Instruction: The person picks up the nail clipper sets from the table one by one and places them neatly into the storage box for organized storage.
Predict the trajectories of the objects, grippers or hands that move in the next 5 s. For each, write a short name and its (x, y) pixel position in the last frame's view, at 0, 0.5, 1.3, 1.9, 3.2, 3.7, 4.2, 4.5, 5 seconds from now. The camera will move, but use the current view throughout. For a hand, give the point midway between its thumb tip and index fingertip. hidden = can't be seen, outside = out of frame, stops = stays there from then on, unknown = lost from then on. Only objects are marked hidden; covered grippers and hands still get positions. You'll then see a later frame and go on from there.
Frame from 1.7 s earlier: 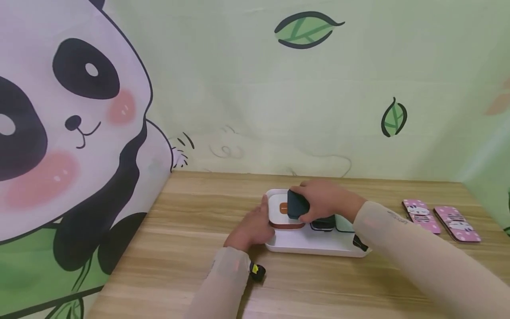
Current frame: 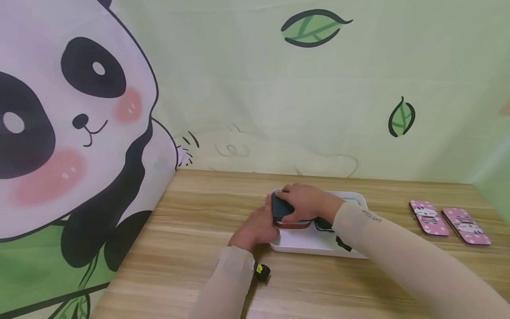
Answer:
pink cartoon nail clipper case: (430, 218) (430, 218) (430, 218) (430, 218) (430, 218) (437, 215) (436, 215) (431, 214) (409, 200)
right hand: (274, 203) (276, 201) (314, 188) (350, 190) (401, 205) (403, 206) (404, 206) (400, 205) (378, 195)

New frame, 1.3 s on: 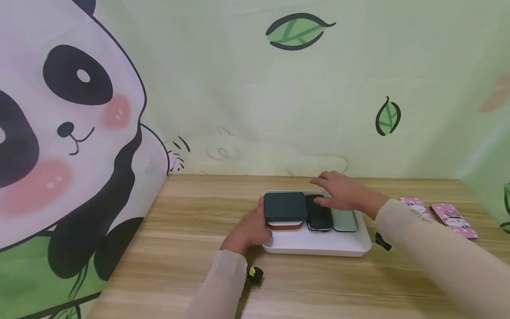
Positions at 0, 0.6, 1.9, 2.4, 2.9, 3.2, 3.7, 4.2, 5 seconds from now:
pink cartoon nail clipper case: (418, 208) (418, 208) (418, 208) (419, 212) (418, 211) (412, 210) (388, 198) (371, 197) (346, 203)
right hand: (305, 189) (341, 189) (391, 202) (393, 204) (393, 203) (389, 203) (368, 194) (353, 194) (334, 200)

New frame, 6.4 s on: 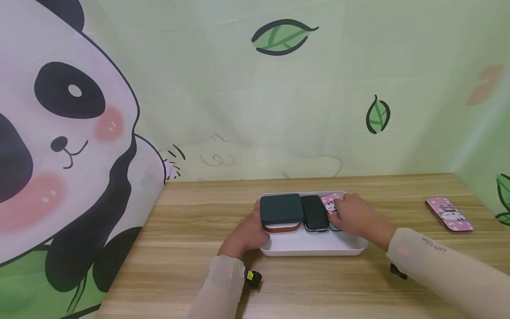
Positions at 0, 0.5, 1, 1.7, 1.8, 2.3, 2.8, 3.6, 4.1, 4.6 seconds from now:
right hand: (326, 208) (328, 212) (327, 212) (328, 213) (328, 210) (347, 197) (376, 194) (414, 200) unknown

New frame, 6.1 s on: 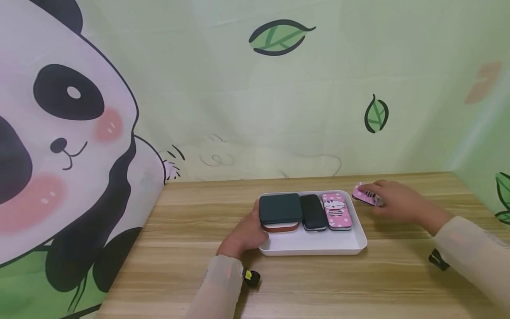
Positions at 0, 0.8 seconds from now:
pink cartoon nail clipper case: (372, 196) (329, 205)
right hand: (353, 196) (315, 206)

